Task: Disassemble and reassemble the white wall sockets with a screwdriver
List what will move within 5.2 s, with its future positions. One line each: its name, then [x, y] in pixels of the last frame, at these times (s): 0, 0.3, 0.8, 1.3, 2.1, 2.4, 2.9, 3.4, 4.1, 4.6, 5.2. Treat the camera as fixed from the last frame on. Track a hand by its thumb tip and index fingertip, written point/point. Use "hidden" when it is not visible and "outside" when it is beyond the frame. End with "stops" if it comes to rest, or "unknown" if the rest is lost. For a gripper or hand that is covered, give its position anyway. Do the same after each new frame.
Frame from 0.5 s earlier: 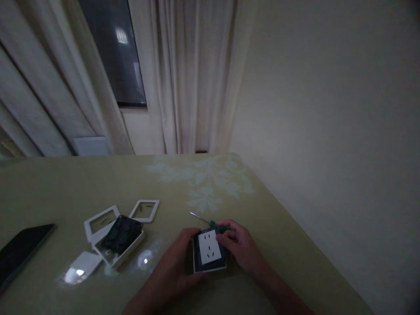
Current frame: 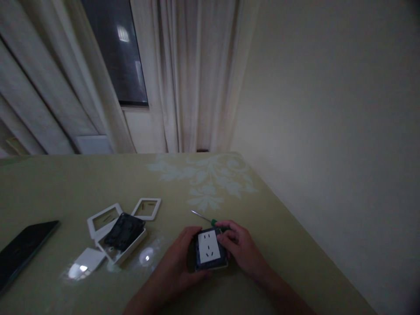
small metal screw: [151, 205] [151, 205] [151, 205] [151, 205] hidden hidden hidden [196, 244] [198, 250] hidden hidden
left hand: [205, 274]/[205, 233] [204, 275]/[205, 234] [208, 275]/[208, 235] [209, 274]/[209, 236] [171, 194]/[168, 189] [154, 202]/[152, 196] [162, 196]/[159, 190] [195, 240]/[198, 240] [194, 247]/[201, 252] [193, 253]/[201, 255] [193, 251]/[200, 258]
right hand: [216, 234]/[214, 227] [213, 249]/[213, 233] [216, 284]/[209, 229] [214, 284]/[208, 230] [227, 224]/[223, 218] [228, 221]/[225, 216] [227, 222]/[224, 217] [226, 223]/[223, 218] stops

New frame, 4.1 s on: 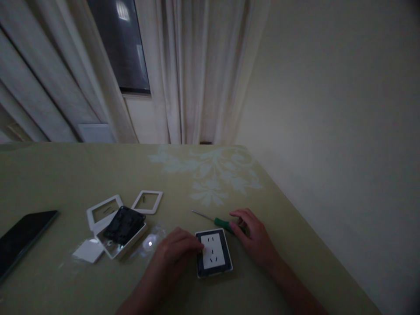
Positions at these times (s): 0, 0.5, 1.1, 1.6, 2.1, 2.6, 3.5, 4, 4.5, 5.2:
white five-hole socket module with dark rim: [213, 251] [213, 251] [213, 251] [213, 251] [213, 251] [213, 251] [213, 251] [213, 251] [214, 253] [218, 258]
left hand: [197, 245]/[204, 250] [196, 252]/[204, 254] [196, 249]/[203, 256] [197, 250]/[202, 256] [197, 249]/[202, 256] [200, 249]/[204, 255] [200, 256]/[206, 260] [205, 274]/[204, 227] [205, 273]/[206, 233] [211, 290]/[210, 239]
right hand: [231, 222]/[229, 216] [231, 222]/[229, 217] [231, 223]/[228, 216] [230, 224]/[227, 217] [220, 286]/[214, 229] [221, 288]/[214, 228] [221, 285]/[215, 230] [230, 230]/[228, 220] [228, 230]/[229, 222] [220, 293]/[214, 235]

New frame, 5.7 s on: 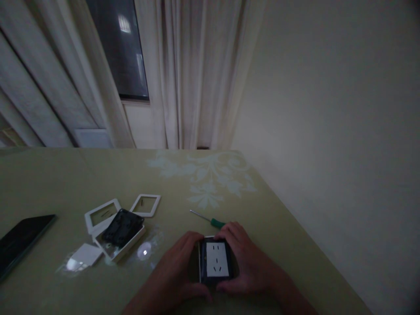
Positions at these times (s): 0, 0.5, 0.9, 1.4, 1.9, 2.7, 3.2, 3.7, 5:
white five-hole socket module with dark rim: [217, 260] [220, 255] [223, 256] [222, 258] [224, 261] [221, 259] [215, 256] [211, 255] [206, 238]
white socket back box: [211, 262] [205, 260] [205, 264] [204, 265] [205, 267] [204, 267] [199, 261] [210, 262] [206, 245]
green-handled screwdriver: [215, 222] [215, 222] [215, 222] [215, 222] [215, 222] [215, 222] [215, 222] [215, 222] [216, 198]
left hand: [213, 303]/[207, 243] [206, 282]/[206, 232] [215, 291]/[204, 230] [218, 300]/[205, 232] [219, 303]/[206, 232] [217, 298]/[206, 233] [207, 285]/[204, 235] [198, 284]/[204, 240] [197, 262]/[195, 228]
right hand: [220, 297]/[213, 243] [221, 291]/[218, 238] [231, 296]/[221, 236] [229, 299]/[220, 237] [230, 305]/[222, 238] [225, 302]/[218, 236] [214, 295]/[208, 237] [219, 247]/[219, 219] [207, 192]/[214, 197]

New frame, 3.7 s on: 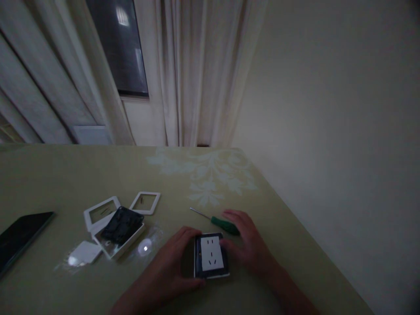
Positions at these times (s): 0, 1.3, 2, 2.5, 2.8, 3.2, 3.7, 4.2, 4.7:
white five-hole socket module with dark rim: [211, 254] [206, 237] [205, 237] [206, 240] [205, 240] [206, 239] [205, 240] [204, 243] [203, 243]
white socket back box: [211, 260] [206, 244] [206, 244] [205, 247] [204, 247] stops
green-handled screwdriver: [216, 221] [217, 197] [218, 197] [207, 211] [205, 210] [196, 211] [198, 212] [197, 216] [196, 217]
left hand: [198, 282]/[204, 238] [197, 260]/[195, 226] [198, 261]/[197, 227] [197, 259]/[198, 224] [198, 259]/[198, 224] [199, 258]/[199, 227] stops
right hand: [220, 245]/[220, 217] [208, 190]/[215, 196] [207, 191]/[214, 197] [200, 199]/[204, 203] [196, 203]/[200, 204] [199, 212]/[181, 192] [192, 219]/[183, 197] [193, 218]/[180, 202] [195, 216]/[180, 197]

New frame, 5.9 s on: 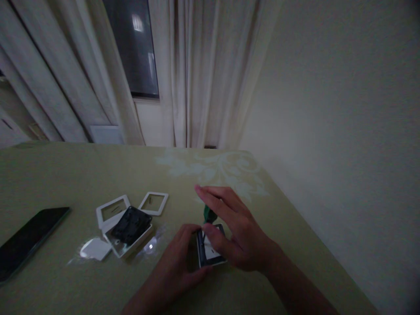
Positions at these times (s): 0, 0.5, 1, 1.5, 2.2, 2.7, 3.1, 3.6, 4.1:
green-handled screwdriver: [209, 218] [209, 222] [208, 218] [208, 219] [209, 223] [206, 224] [207, 223] [210, 227] [237, 215]
right hand: [206, 221]/[193, 192] [201, 223]/[195, 202] [208, 215]/[193, 188] [203, 219]/[195, 204] [204, 221]/[192, 204] [197, 232]/[188, 213] [206, 227]/[192, 212] [209, 239]/[190, 211] [233, 207]/[250, 195]

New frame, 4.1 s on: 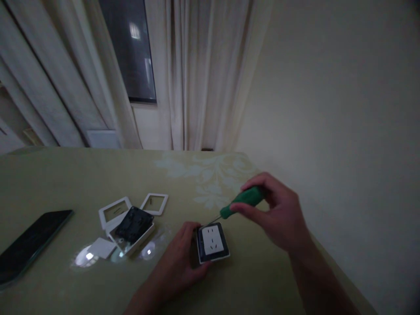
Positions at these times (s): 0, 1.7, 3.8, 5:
white five-hole socket module with dark rim: [212, 241] [240, 248] stops
white socket back box: [213, 249] [236, 255] stops
green-handled screwdriver: [233, 207] [246, 208] [243, 209] [243, 209]
left hand: [206, 263]/[206, 229] [153, 195]/[151, 190] [152, 194]/[150, 188] [221, 237]/[224, 247]
right hand: [229, 200]/[243, 191] [252, 207]/[250, 215] [249, 208]/[248, 215] [248, 209]/[247, 216]

